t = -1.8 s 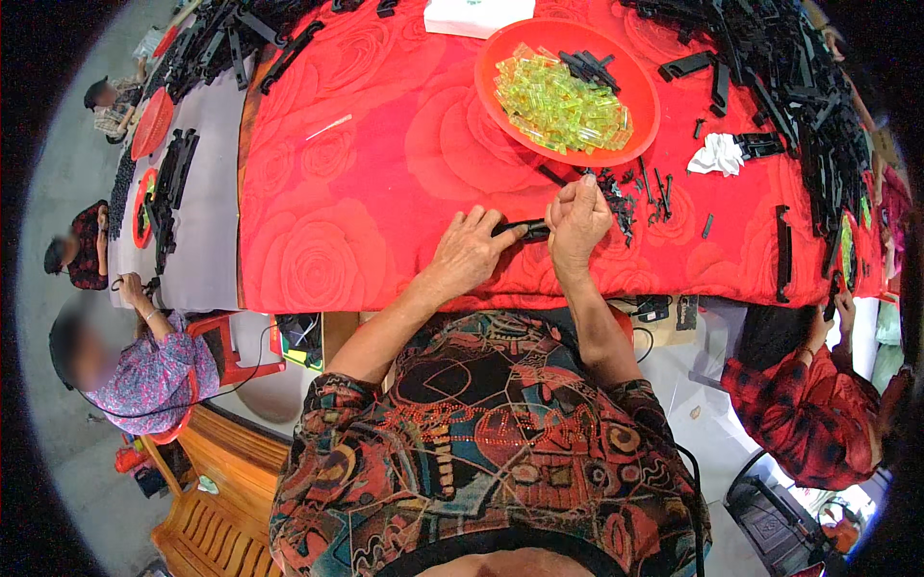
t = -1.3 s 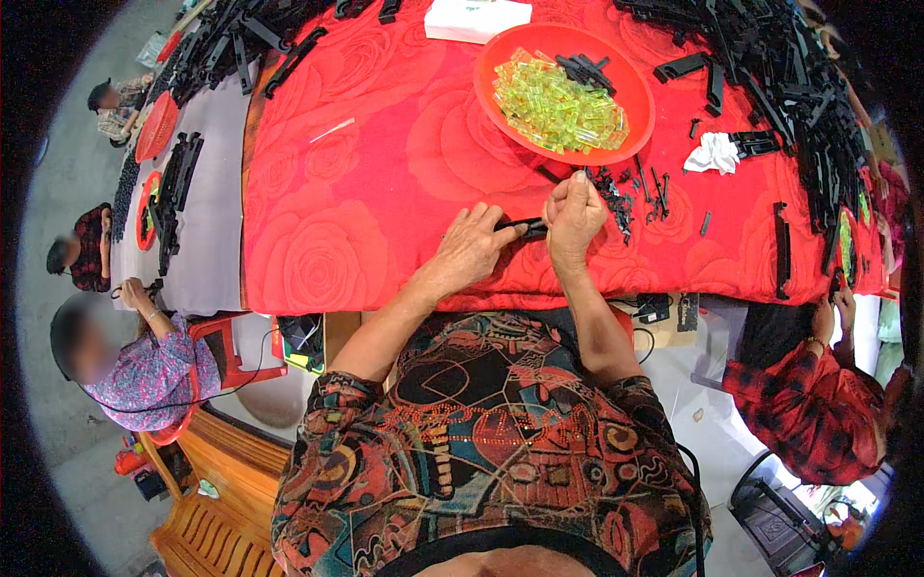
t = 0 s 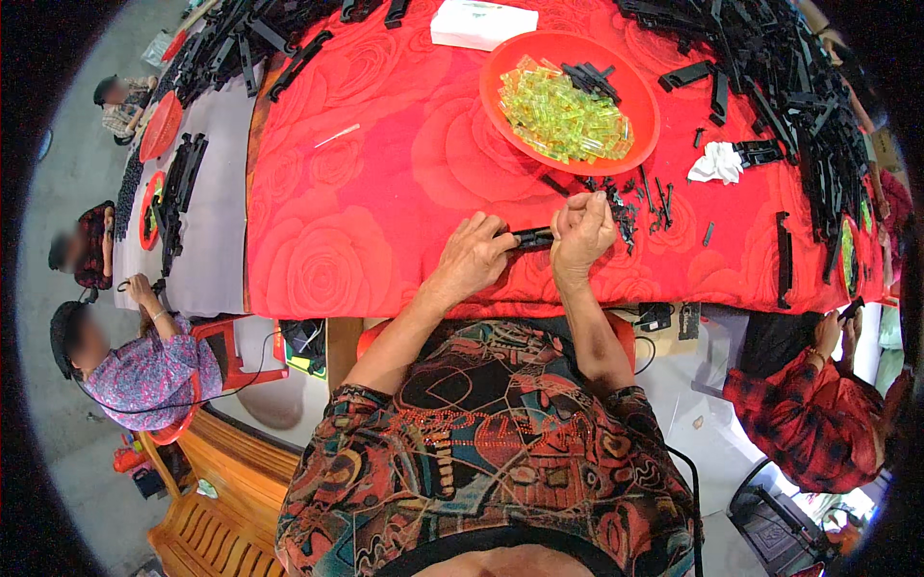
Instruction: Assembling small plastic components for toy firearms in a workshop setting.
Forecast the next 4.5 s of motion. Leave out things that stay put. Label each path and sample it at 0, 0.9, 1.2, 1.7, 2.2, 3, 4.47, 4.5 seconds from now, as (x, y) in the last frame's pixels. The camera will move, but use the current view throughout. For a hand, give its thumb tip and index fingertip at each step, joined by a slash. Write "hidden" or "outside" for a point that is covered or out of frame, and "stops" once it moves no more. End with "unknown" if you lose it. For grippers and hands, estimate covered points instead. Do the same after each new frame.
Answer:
black plastic toy gun slide: (523, 241) (524, 240) (523, 241) (522, 240) (520, 238) (518, 237) (311, 198) (300, 203)
thin metal hand tool: (595, 201) (595, 203) (590, 204) (585, 195) (613, 202) (601, 210) (565, 241) (563, 241)
left hand: (501, 250)/(510, 242) (503, 251)/(519, 240) (502, 252)/(520, 241) (503, 253)/(523, 239) (507, 254)/(532, 236) (508, 250)/(530, 233) (325, 229)/(316, 211) (309, 231)/(299, 214)
right hand: (604, 193)/(575, 204) (601, 196)/(584, 219) (594, 196)/(578, 218) (590, 188)/(570, 213) (624, 192)/(606, 213) (609, 202)/(586, 220) (600, 201)/(583, 220) (599, 202)/(582, 221)

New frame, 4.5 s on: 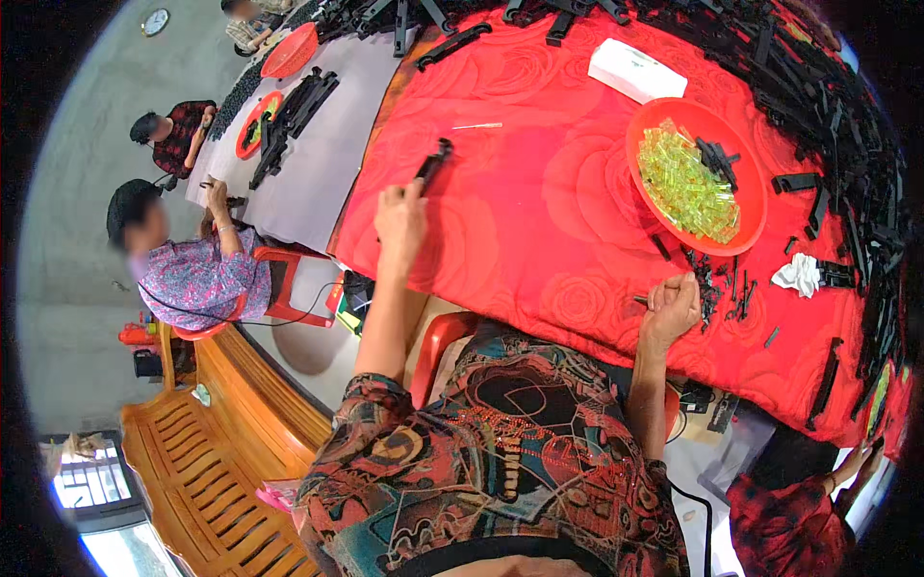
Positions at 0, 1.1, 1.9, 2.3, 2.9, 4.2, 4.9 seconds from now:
black plastic toy gun slide: (427, 172) (393, 191) stops
thin metal hand tool: (653, 299) (646, 304) (609, 295) (678, 296) (656, 293) (652, 284) (652, 282)
short black plastic strip: (661, 248) (661, 248) (660, 248) (642, 256) (633, 272) (645, 278) (642, 278)
left hand: (423, 200)/(419, 181) (596, 249)/(599, 241) (641, 241)/(657, 233) (623, 258)/(620, 258) (619, 273)/(615, 272) (615, 193)/(607, 189) (569, 146)/(564, 133)
right hand: (695, 274)/(675, 286) (641, 276)/(631, 290) (609, 276)/(618, 290) (670, 272)/(669, 280) (641, 270)/(643, 281) (654, 273)/(664, 285) (653, 277)/(662, 288)

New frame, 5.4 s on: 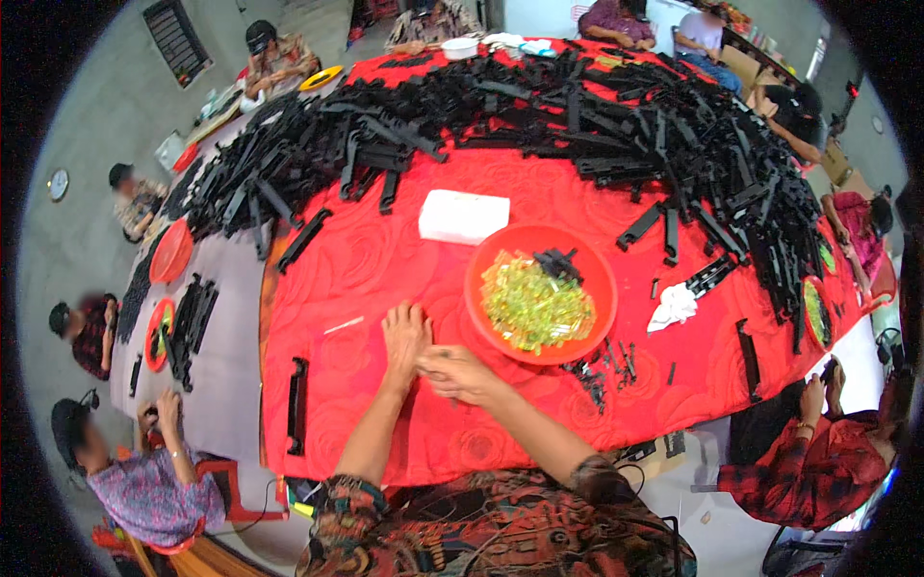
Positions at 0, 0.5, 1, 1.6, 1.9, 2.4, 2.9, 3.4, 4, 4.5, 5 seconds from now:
thin metal hand tool: (432, 374) (434, 350) hidden hidden hidden hidden (434, 358) (440, 364) (434, 366) (427, 359) hidden
short black plastic strip: (487, 390) (446, 379) hidden hidden hidden hidden hidden hidden (418, 382) (415, 381) (416, 390)
bunch of black plastic slides: hidden hidden (388, 146) (393, 151) (391, 147) (383, 194) (385, 232) (400, 311) (383, 337) (393, 339) (393, 339)
bunch of black plastic slides: hidden hidden hidden hidden hidden hidden hidden hidden (345, 189) (345, 189) (355, 166)
left hand: (427, 323)/(417, 308) (392, 286)/(382, 273) (398, 129)/(387, 104) (412, 150)/(394, 134) (415, 148)/(395, 124) (412, 180)/(398, 154) (412, 205)/(395, 198) (444, 295)/(414, 269) (416, 325)/(386, 324) (358, 183)/(328, 165) (369, 143)/(339, 145)
right hand: (420, 357)/(426, 368) (424, 335)/(424, 347) (413, 358)/(419, 366) (421, 356)/(428, 367) (424, 357)/(432, 368) (420, 366)/(423, 374) (419, 347)/(426, 356) (417, 344)/(425, 350) (410, 368)/(418, 371) (411, 368)/(420, 374) (411, 378)/(420, 388)

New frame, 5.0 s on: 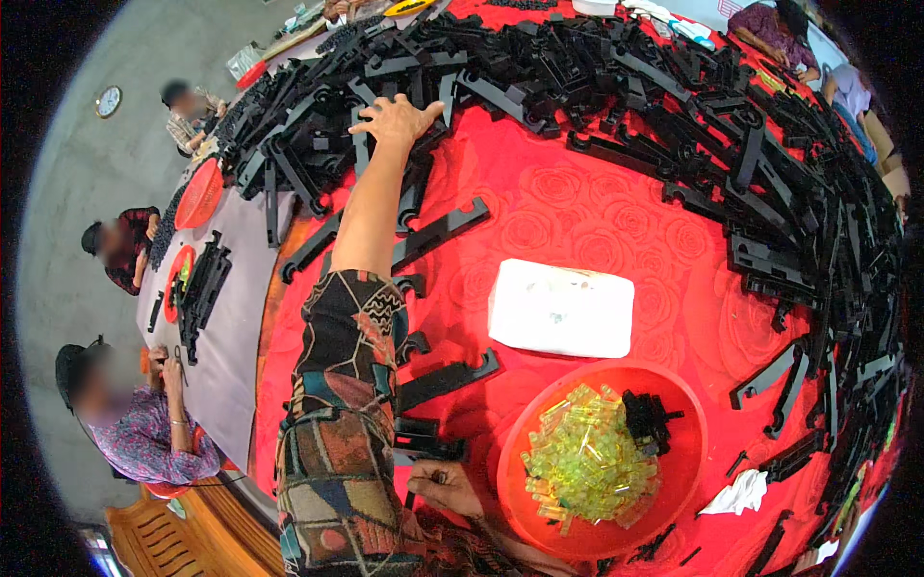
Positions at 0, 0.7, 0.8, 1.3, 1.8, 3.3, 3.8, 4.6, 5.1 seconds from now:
thin metal hand tool: hidden hidden hidden (432, 475) (427, 473) (427, 471) (423, 482) (472, 523) (491, 529)
short black plastic strip: (410, 498) (416, 490) (418, 484) (408, 478) (408, 500) (409, 501) (410, 513) hidden hidden
bunch of black plastic slides: (423, 397) (423, 397) (423, 397) (423, 397) (423, 397) (423, 397) (423, 397) (423, 397) (407, 419)
bunch of black plastic slides: (409, 137) (395, 178) (398, 201) (406, 275) (418, 327) (422, 291) (447, 353) (424, 327) (413, 373)
left hand: (436, 106)/(395, 100) (433, 161)/(400, 145) (433, 178)/(399, 162) (430, 286)/(392, 243) (447, 350)/(421, 289) (418, 277)/(396, 241) (464, 347)/(462, 306) (356, 314)/(334, 295) (354, 429)/(327, 414)
right hand: (408, 483)/(416, 493) (419, 473)/(423, 480) (418, 468)/(424, 474) (405, 465)/(417, 471) (399, 489)/(416, 489) (402, 487)/(414, 490) (400, 503)/(415, 501) (462, 510)/(472, 517) (482, 511)/(488, 517)

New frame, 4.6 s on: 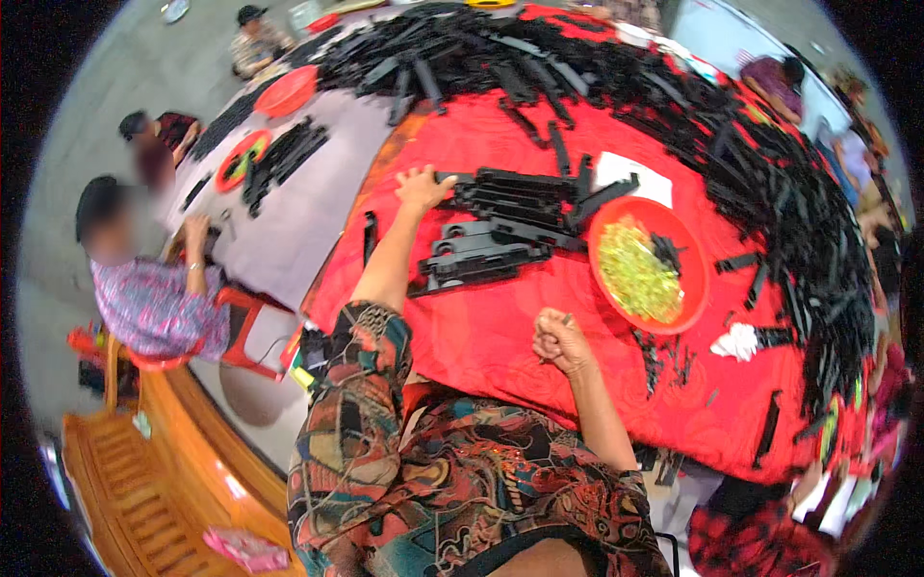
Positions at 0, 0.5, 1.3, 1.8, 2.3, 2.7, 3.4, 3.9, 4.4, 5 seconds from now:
black plastic toy gun slide: (370, 235) (370, 235) (356, 241) (367, 241) (371, 246) (353, 241) stops
thin metal hand tool: (550, 330) (565, 338) (567, 341) (564, 342) (566, 340) (566, 340) (562, 341) (567, 348) (631, 350) (632, 360)
left hand: (461, 179)/(437, 169) (459, 243)/(442, 224) (348, 270)/(333, 263) (370, 271)/(343, 259) (367, 279)/(344, 265) (338, 267)/(322, 268) (347, 269)/(326, 261) (481, 330)/(482, 318) (467, 299)/(466, 291) (483, 283)/(478, 262)
right hand: (545, 315)/(550, 325) (562, 314)/(564, 325) (570, 313)/(569, 326) (558, 318)/(560, 330) (567, 316)/(568, 326) (568, 314)/(565, 326) (558, 315)/(555, 324) (564, 324)/(562, 333) (617, 342)/(623, 356) (625, 351)/(633, 361)

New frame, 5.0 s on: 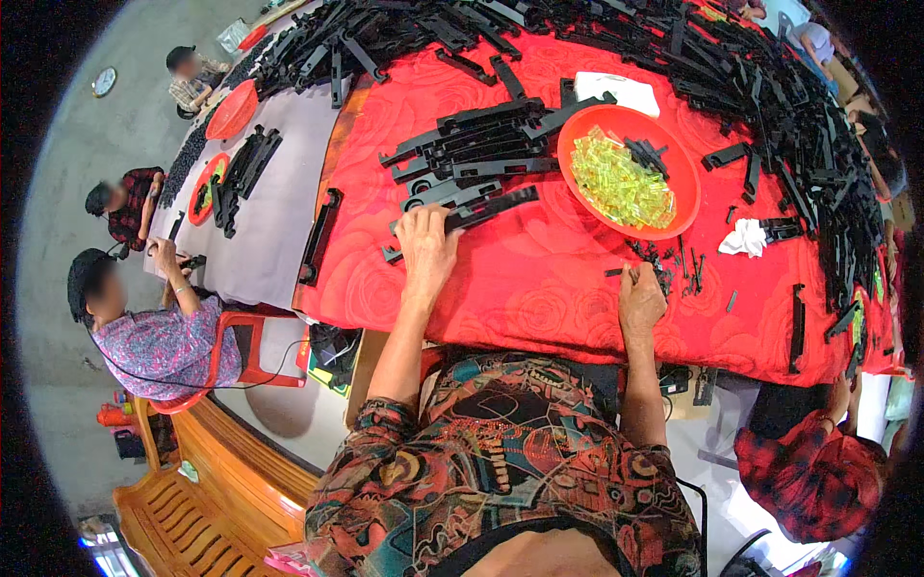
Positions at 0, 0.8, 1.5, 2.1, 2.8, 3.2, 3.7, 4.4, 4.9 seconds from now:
thin metal hand tool: (635, 276) (645, 274) (624, 255) (685, 252) (685, 262) (685, 259) (683, 252) (697, 243) (730, 306)
black plastic toy gun slide: (465, 219) (555, 252) (559, 248) (559, 249) (560, 249) (560, 249) (562, 250) (566, 266) (570, 264)
handful of small black pins: (692, 270) (692, 270) (692, 270) (684, 260) (684, 253) (684, 245) (702, 253) (702, 257) (703, 261)
left hand: (458, 232)/(446, 212) (530, 266)/(528, 245) (529, 264)/(526, 242) (531, 264)/(527, 243) (530, 264)/(528, 242) (529, 267)/(528, 242) (527, 267)/(529, 243) (534, 279)/(539, 255) (538, 278)/(537, 250)
right hand: (626, 268)/(638, 276) (643, 275)/(650, 280) (619, 259)/(629, 261) (680, 252)/(690, 255) (683, 261)/(690, 265) (682, 257)/(687, 260) (681, 250)/(687, 251) (690, 232)/(696, 229) (728, 306)/(738, 311)

